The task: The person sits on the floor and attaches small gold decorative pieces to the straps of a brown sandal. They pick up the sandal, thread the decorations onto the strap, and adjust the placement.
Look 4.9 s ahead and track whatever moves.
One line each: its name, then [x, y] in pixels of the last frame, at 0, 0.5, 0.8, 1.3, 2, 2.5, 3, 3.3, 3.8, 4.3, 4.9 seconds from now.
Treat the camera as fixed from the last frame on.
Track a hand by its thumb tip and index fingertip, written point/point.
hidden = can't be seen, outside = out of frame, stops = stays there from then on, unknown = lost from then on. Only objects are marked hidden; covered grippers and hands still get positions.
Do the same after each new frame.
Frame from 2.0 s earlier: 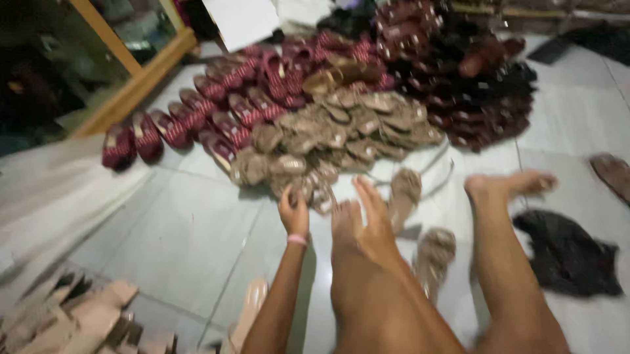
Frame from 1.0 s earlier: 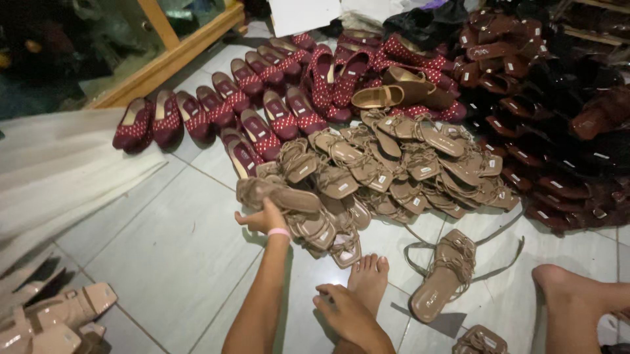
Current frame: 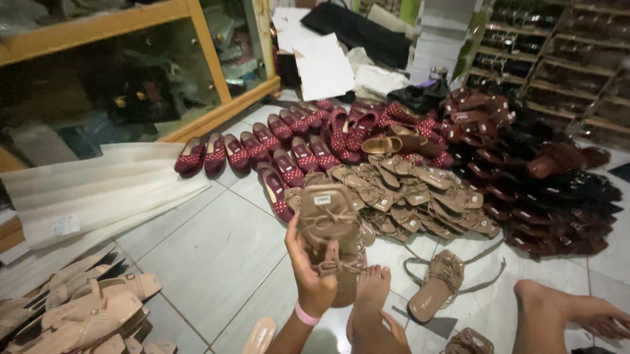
brown square-toe sandal with bow straps: [331, 242] [324, 317] outside outside outside outside outside outside outside outside outside
left hand: [334, 245]/[299, 216] [322, 318]/[285, 267] outside outside outside outside outside outside outside outside outside
right hand: [558, 302]/[537, 267] [583, 328]/[569, 288] outside outside outside outside outside outside outside outside outside

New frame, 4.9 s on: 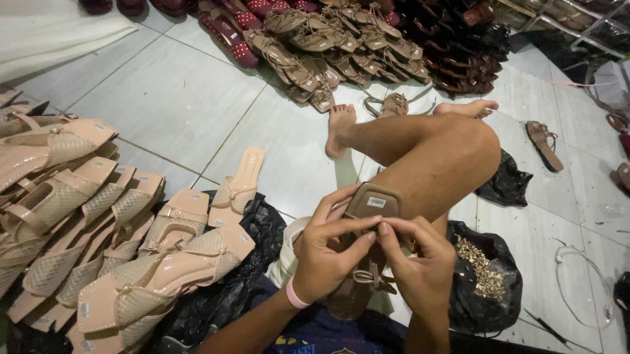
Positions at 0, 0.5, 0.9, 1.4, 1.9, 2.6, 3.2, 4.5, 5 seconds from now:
left hand: [372, 238]/[379, 219] [369, 227]/[368, 215] [375, 234]/[378, 222] [379, 225]/[377, 216] [369, 234]/[374, 225] [369, 241]/[377, 227] [380, 243]/[380, 226] [378, 244]/[383, 225] [378, 237]/[380, 224]
right hand: [382, 228]/[382, 221] [379, 233]/[383, 223] [383, 235]/[389, 224] [384, 230]/[392, 220] [378, 233]/[384, 224] [383, 237]/[387, 228] [386, 239]/[391, 229] [390, 238]/[395, 228] [387, 240]/[389, 226]

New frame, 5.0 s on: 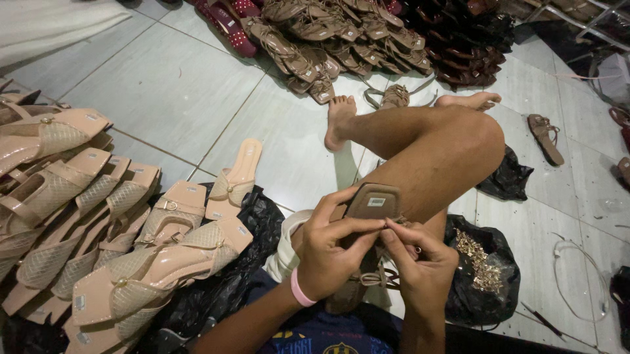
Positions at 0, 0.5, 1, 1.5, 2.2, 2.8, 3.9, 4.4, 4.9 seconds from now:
brown square-toe sandal with bow straps: [361, 249] [360, 247] [361, 247] [361, 246] [362, 246] [366, 247] [370, 249] stops
left hand: [377, 231]/[379, 219] [376, 228]/[375, 217] [380, 229]/[378, 217] [379, 222]/[376, 211] [383, 222]/[377, 211] [389, 227]/[385, 215] [399, 239]/[394, 226] [398, 242]/[396, 227] [401, 245]/[398, 231]
right hand: [386, 234]/[388, 220] [382, 231]/[386, 219] [384, 233]/[389, 219] [383, 245]/[389, 217] [396, 251]/[393, 218] [404, 248]/[398, 219] [423, 230]/[428, 209] [422, 228]/[423, 208] [415, 240]/[408, 220]

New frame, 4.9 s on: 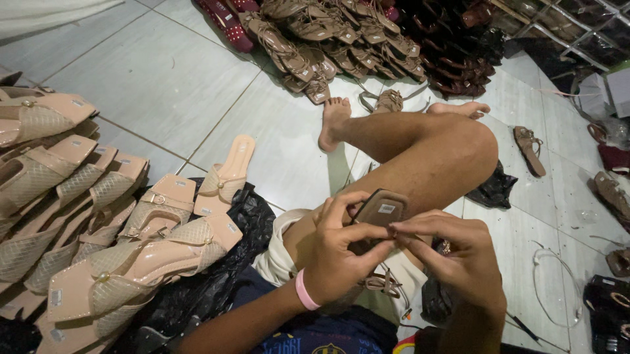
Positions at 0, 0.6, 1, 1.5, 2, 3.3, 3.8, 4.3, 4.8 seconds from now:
left hand: [391, 247]/[389, 233] [388, 245]/[385, 231] [375, 239]/[383, 226] [392, 236]/[392, 220] [383, 244]/[385, 216] [375, 228]/[380, 219] [374, 234]/[377, 223] [367, 240]/[380, 227] [371, 241]/[375, 232]
right hand: [404, 242]/[398, 223] [406, 241]/[393, 228] [398, 245]/[389, 227] [394, 239]/[392, 215] [395, 230]/[410, 189] [383, 235]/[386, 226] [381, 234]/[387, 226] [379, 237]/[383, 229] [381, 240]/[385, 233]

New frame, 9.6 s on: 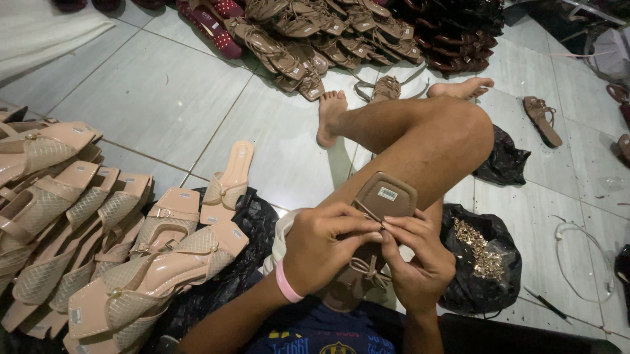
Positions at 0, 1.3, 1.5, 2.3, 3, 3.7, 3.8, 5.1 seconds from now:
small gold decorative piece: hidden [375, 228] [376, 229] [373, 222] [381, 224] [383, 219] [382, 219] [384, 212]
left hand: [374, 235]/[378, 224] [366, 231]/[370, 223] [366, 229]/[369, 224] [366, 230]/[370, 214] [373, 226]/[375, 220] [374, 220]/[376, 210] [371, 221]/[375, 212] [368, 210]/[380, 202]
right hand: [384, 231]/[388, 225] [381, 232]/[386, 228] [380, 232]/[386, 228] [379, 236]/[381, 228] [386, 231]/[388, 223] [386, 224]/[390, 218] [385, 225]/[389, 217] [390, 218]/[397, 210]

